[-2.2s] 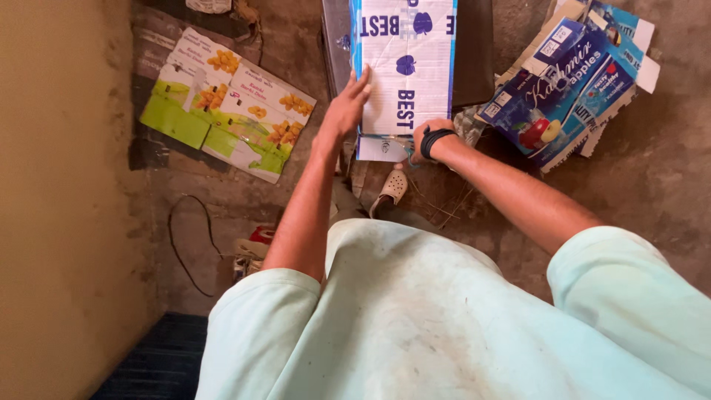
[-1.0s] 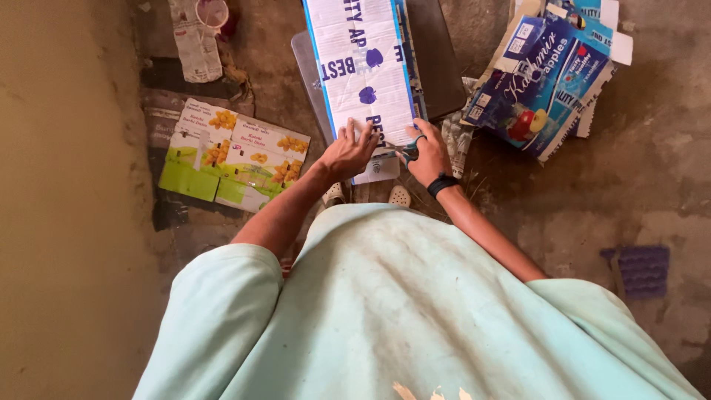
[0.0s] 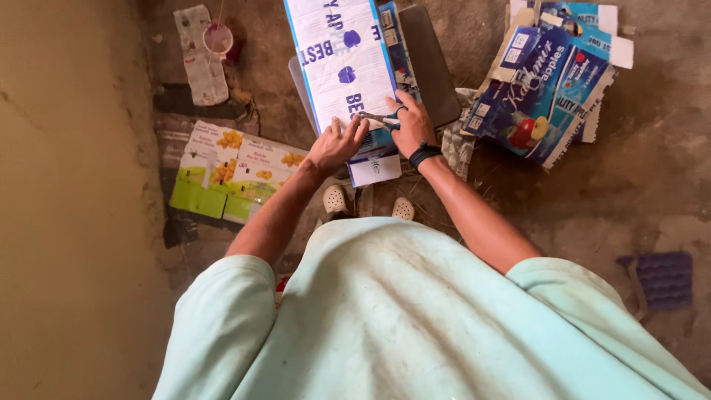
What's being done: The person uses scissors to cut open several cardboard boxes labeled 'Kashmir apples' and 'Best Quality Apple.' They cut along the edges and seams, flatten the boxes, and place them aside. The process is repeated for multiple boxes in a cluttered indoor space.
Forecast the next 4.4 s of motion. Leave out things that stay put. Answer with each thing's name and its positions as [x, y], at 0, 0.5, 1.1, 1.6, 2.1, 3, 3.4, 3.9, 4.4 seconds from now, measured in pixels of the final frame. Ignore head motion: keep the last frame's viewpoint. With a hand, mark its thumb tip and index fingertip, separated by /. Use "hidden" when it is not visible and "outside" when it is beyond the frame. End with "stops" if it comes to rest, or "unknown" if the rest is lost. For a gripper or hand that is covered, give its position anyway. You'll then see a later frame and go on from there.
blue and white taped apple box: [348, 73] [341, 64] [340, 48] [337, 41] [343, 65] [360, 90] stops
teal-handled scissors: [386, 119] [379, 116] [372, 104] [357, 85] [364, 103] [437, 60] [387, 114] stops
left hand: [350, 141]/[363, 117] [352, 133]/[363, 114] [346, 121]/[361, 99] [345, 97]/[345, 70] [352, 85]/[339, 60] [351, 98]/[339, 90] [357, 108]/[342, 94] [359, 107]/[343, 100] [363, 106]/[346, 99]
right hand: [391, 126]/[389, 98] [388, 118]/[372, 95] [370, 93]/[365, 92] [362, 81]/[374, 82] [372, 81]/[370, 84] [403, 92]/[402, 105] [389, 99]/[414, 151] [387, 97]/[419, 147] [386, 98]/[413, 148]

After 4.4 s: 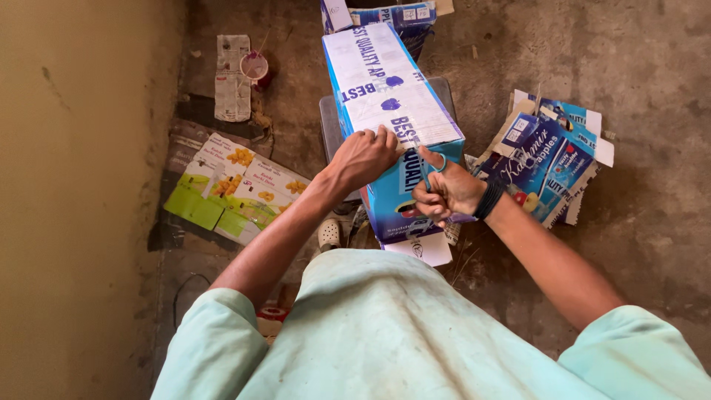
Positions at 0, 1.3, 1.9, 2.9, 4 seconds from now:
blue and white taped apple box: [396, 132] [394, 130] [396, 135] [390, 152] [386, 167]
teal-handled scissors: [424, 164] [433, 145] [424, 138] [435, 112] [431, 143]
left hand: [396, 151]/[382, 141] [393, 149]/[386, 135] [394, 148]/[386, 129] [384, 136]/[384, 131] [388, 175]/[389, 157]
right hand: [427, 147]/[441, 199] [412, 155]/[418, 120] [429, 132]/[426, 119] [440, 115]/[436, 103] [423, 137]/[428, 131]

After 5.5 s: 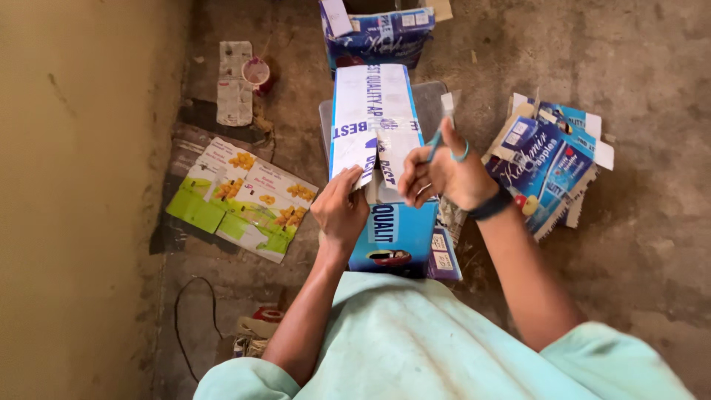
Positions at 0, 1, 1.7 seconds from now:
teal-handled scissors: [447, 131] [393, 143] [417, 149]
left hand: [351, 186]/[357, 168] [358, 209]/[365, 185] [357, 210]/[364, 186]
right hand: [445, 133]/[417, 173] [398, 114]/[409, 162] [412, 134]/[405, 188]

